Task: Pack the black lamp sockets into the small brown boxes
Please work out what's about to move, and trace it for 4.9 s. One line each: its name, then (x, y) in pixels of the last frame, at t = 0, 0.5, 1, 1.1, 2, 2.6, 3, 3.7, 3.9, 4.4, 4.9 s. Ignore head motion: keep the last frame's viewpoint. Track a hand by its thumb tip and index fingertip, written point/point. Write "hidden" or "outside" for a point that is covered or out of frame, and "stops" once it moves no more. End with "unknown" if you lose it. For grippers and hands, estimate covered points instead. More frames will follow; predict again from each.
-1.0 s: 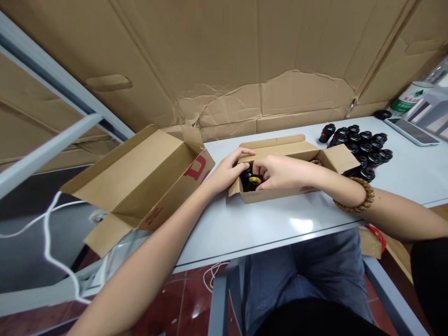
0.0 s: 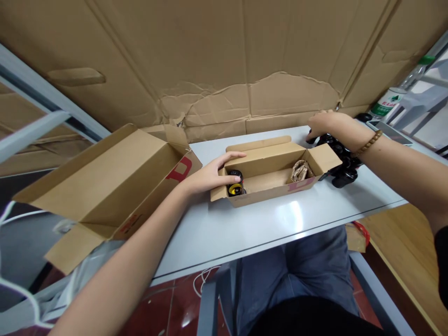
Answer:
black lamp socket: (312, 139) (261, 160) (262, 169) (263, 168) (263, 165) (264, 166) (264, 167) (263, 168) (264, 171) (265, 167) (264, 166)
left hand: (244, 180)/(247, 157) (244, 176)/(247, 157) (243, 165)/(244, 156) stops
right hand: (306, 141)/(312, 131) (263, 158)/(255, 143) (260, 177)/(258, 175) (261, 177)/(259, 175) (264, 176)/(245, 164) (263, 176)/(246, 163) (263, 177)/(246, 163) (262, 177)/(246, 163) (261, 178)/(248, 171) (263, 176)/(246, 167) (264, 174)/(248, 164)

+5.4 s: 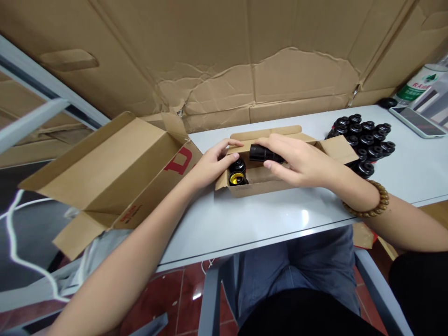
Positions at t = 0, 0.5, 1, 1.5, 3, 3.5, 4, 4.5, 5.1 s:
black lamp socket: (267, 154) (269, 157) (269, 157) (269, 158) (257, 164) (250, 169) (251, 166) (253, 169) (253, 169)
black lamp socket: (341, 123) (341, 123) (341, 123) (341, 123) (341, 123) (341, 123) (341, 123) (341, 123) (317, 104)
right hand: (265, 164)/(251, 151) (264, 166)/(251, 153) (264, 167)/(249, 154) (265, 168)/(252, 159) (263, 172)/(256, 163) (260, 172)/(248, 165) (259, 170)/(246, 158) unknown

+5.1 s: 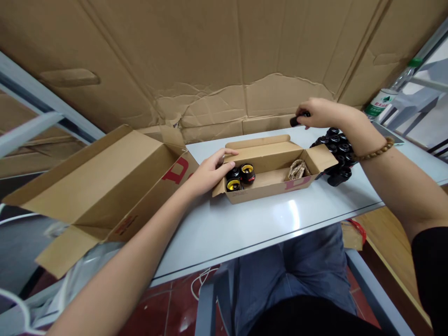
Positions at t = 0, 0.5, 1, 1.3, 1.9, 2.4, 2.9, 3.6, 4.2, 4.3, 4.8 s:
black lamp socket: (300, 119) (258, 158) (260, 154) (262, 155) (261, 159) (261, 161) (261, 162) (262, 163) (265, 158) (264, 160) (268, 155)
right hand: (300, 121)/(296, 122) (259, 161)/(245, 158) (261, 161)/(243, 153) (263, 159)/(244, 154) (263, 169)/(244, 159) (260, 170)/(243, 160) (260, 171)/(242, 161) (260, 172)/(243, 163) (260, 168)/(245, 159) (260, 169)/(245, 162) (262, 162)/(247, 158)

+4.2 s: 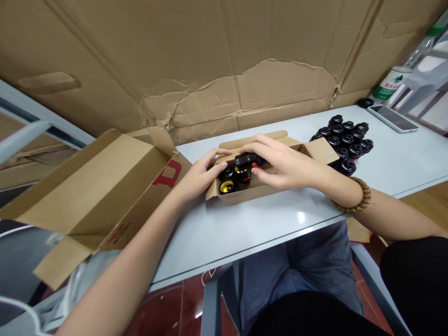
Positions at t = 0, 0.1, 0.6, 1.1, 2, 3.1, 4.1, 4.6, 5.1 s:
black lamp socket: (251, 161) (250, 162) (253, 157) (253, 157) (253, 167) (251, 161) (259, 176) (247, 183) (246, 182)
right hand: (253, 167)/(236, 158) (252, 168)/(236, 161) (255, 161)/(238, 158) (255, 162)/(238, 154) (252, 170)/(241, 165) (252, 169)/(243, 160) (249, 184)/(247, 177) (251, 184)/(251, 182) (246, 187)/(273, 185)

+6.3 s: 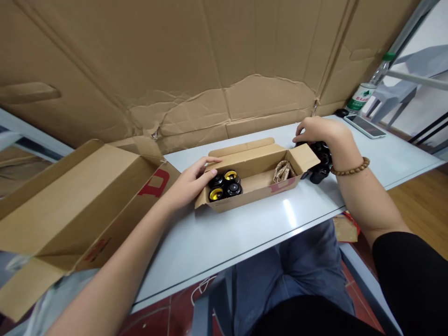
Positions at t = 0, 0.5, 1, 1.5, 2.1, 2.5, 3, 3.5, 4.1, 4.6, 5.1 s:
black lamp socket: (302, 138) (291, 113) (253, 160) (251, 164) (251, 167) (251, 163) (252, 165) (252, 162) (252, 164) (252, 161) (251, 165)
right hand: (294, 141)/(298, 140) (291, 102)/(280, 112) (252, 168)/(244, 159) (251, 169)/(236, 167) (249, 174)/(242, 171) (249, 168)/(239, 167) (248, 171)/(243, 171) (249, 167)/(238, 167) (249, 171)/(237, 167) (249, 164)/(236, 163) (250, 171)/(237, 168)

